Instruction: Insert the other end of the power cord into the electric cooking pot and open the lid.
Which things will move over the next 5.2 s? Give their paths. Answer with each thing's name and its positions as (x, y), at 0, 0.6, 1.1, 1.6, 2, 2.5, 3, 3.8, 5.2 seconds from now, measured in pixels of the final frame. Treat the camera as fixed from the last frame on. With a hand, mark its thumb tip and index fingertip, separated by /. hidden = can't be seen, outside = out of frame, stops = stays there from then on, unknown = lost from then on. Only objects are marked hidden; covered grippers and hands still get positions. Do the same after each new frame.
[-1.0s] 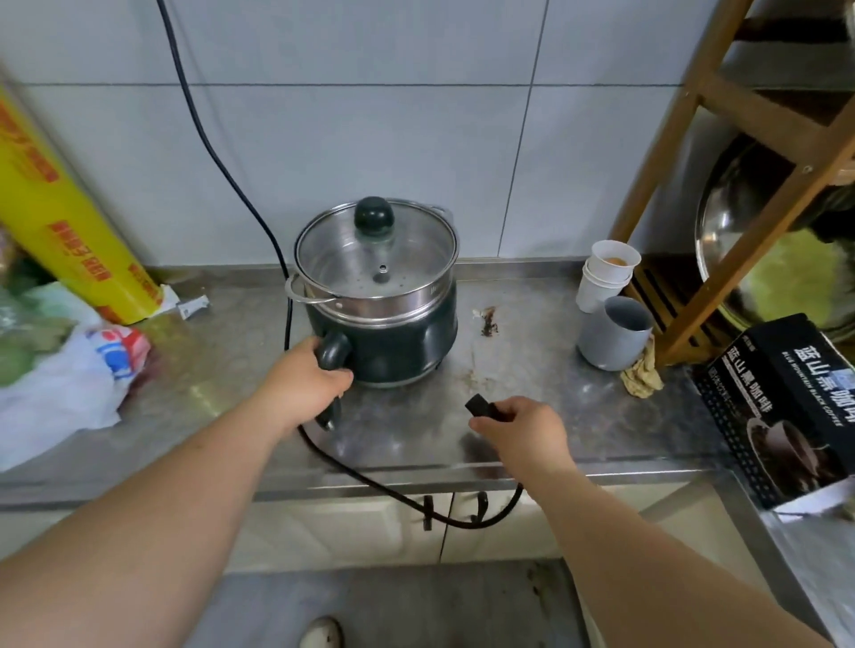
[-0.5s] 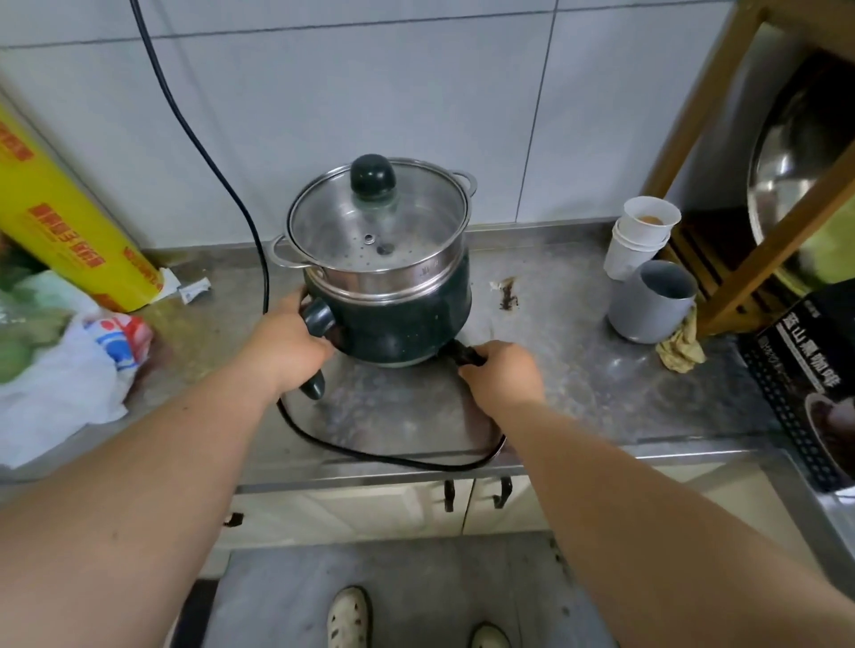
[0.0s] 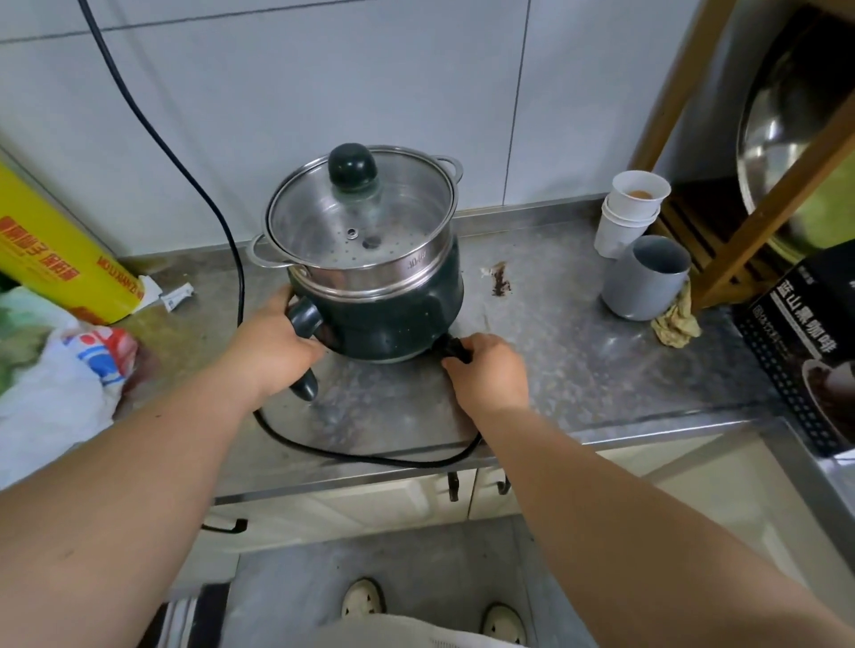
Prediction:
dark green electric cooking pot: (385, 321) (380, 325) (385, 322) (399, 331) (389, 310) (366, 187) (300, 229) (307, 340) (336, 354)
black power cord: (321, 452) (310, 442) (295, 442) (286, 469) (286, 469) (297, 406) (465, 255) (466, 249) (469, 210)
glass lid with green knob: (361, 207) (361, 207) (361, 207) (361, 207) (384, 191) outside (190, 22) (231, 225) (306, 239)
steel steamer basket: (371, 274) (371, 274) (371, 274) (371, 274) (383, 262) (320, 70) (222, 112) (262, 288) (327, 309)
left hand: (320, 347)/(301, 298) (313, 360)/(314, 310) (310, 347)/(303, 279) (299, 319)/(298, 304) (286, 300)/(284, 291) (228, 191)/(217, 164) (153, 255)/(132, 227) (237, 383)/(215, 371) (390, 401)/(403, 386)
right hand: (450, 353)/(457, 343) (440, 344)/(447, 336) (429, 346)/(437, 336) (491, 261)/(490, 238) (381, 385)/(337, 409) (326, 413)/(331, 419) (450, 298)/(483, 255) (509, 325)/(503, 311) (404, 358)/(407, 323)

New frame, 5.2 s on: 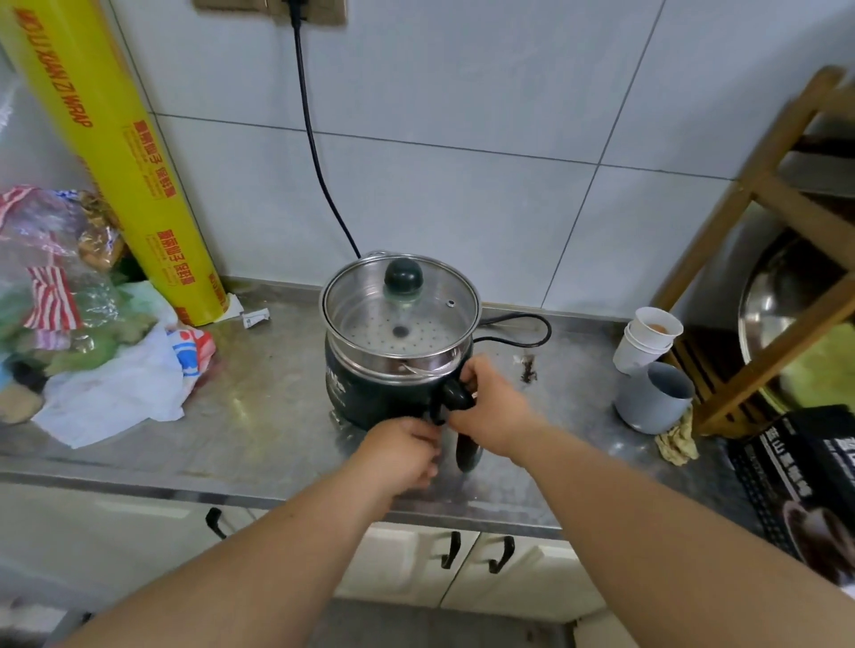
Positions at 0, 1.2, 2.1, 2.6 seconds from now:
glass lid with green knob: (401, 303) (406, 305) (400, 318) (397, 331)
steel steamer basket: (399, 359) (389, 357) (580, 307) (581, 331)
left hand: (429, 448)/(445, 438) (411, 275)/(418, 245) (408, 287)/(412, 258) (409, 304)/(412, 278)
right hand: (451, 414)/(460, 386) (452, 347)/(433, 353) (604, 367)/(593, 349) (609, 396)/(598, 378)

